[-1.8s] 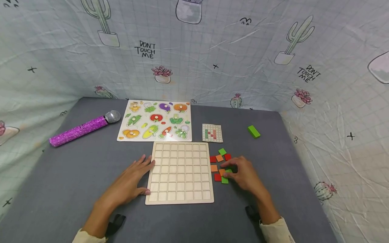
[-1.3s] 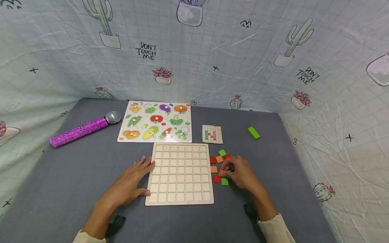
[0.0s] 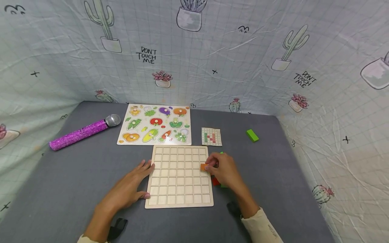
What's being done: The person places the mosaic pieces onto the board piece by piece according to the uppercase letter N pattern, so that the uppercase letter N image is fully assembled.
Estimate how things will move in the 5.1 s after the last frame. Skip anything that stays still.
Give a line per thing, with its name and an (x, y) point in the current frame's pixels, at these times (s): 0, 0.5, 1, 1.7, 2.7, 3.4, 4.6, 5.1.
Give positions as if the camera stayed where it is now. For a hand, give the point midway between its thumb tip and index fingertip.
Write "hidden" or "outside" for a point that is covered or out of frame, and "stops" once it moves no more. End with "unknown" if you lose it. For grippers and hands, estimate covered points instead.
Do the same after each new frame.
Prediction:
orange square tile: (204, 167) (193, 165) (189, 165) stops
orange square tile: (219, 161) (219, 161) (219, 161) hidden (219, 163) (214, 163) (189, 171) (188, 173)
right hand: (205, 167) (194, 164) (189, 164) (193, 163) (218, 163) (211, 165) (190, 170) (188, 173)

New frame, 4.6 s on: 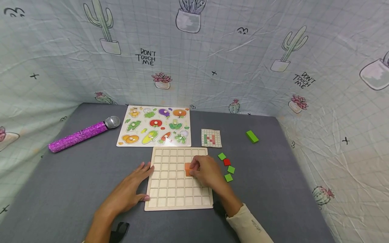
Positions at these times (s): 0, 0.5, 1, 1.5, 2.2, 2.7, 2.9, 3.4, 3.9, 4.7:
orange square tile: (213, 173) (213, 173) (213, 173) (213, 173) (214, 175) (211, 173) (206, 175) (194, 181) (188, 182) (188, 183)
right hand: (190, 172) (188, 175) (193, 172) (209, 173) (211, 175) (209, 173) (205, 175) (195, 180) (189, 181) (197, 179)

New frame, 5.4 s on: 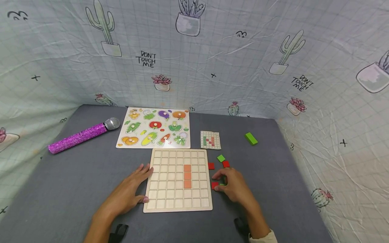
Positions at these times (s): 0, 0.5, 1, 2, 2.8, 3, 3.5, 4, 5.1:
red square tile: (215, 185) (215, 183) (207, 181) (188, 191) stops
red square tile: (211, 166) (211, 166) (211, 166) (211, 166) (211, 166) (211, 166) (211, 166) (212, 169) (193, 176)
right hand: (213, 185) (212, 185) (206, 182) (189, 191) (195, 183) (202, 177) (209, 168) (209, 170) (193, 176)

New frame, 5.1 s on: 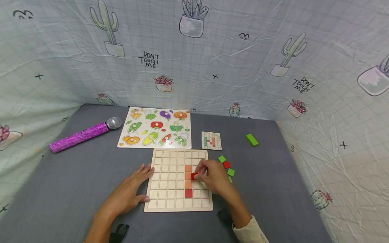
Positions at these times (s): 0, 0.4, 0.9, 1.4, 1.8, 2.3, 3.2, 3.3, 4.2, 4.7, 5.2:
red square tile: (194, 176) (186, 180) (180, 184) stops
red square tile: (227, 165) (227, 165) (227, 165) (227, 165) (227, 165) (227, 165) (221, 169) (221, 169) (194, 179) (182, 181) (174, 176)
right hand: (194, 176) (187, 180) (180, 184) (182, 181) (198, 172) (220, 166) (220, 169) (219, 170) (195, 178) (183, 179) (175, 176)

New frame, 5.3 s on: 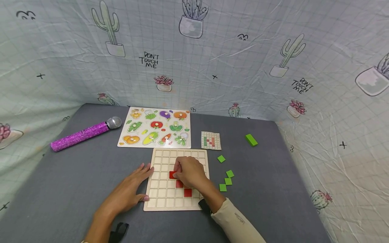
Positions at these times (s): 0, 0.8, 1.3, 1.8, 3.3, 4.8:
green square tile: (221, 159) (221, 159) (221, 159) hidden (217, 162) (175, 168)
right hand: (174, 174) (174, 175) (177, 171) (196, 161) (215, 163) (176, 168)

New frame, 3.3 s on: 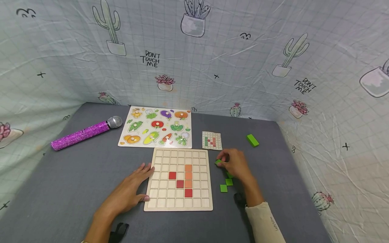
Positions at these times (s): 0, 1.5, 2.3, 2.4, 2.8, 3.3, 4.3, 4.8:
green square tile: (218, 162) (176, 168) (166, 167) stops
right hand: (216, 163) (177, 169) (166, 167) (166, 167) (168, 167) (181, 168) (212, 179) (222, 182)

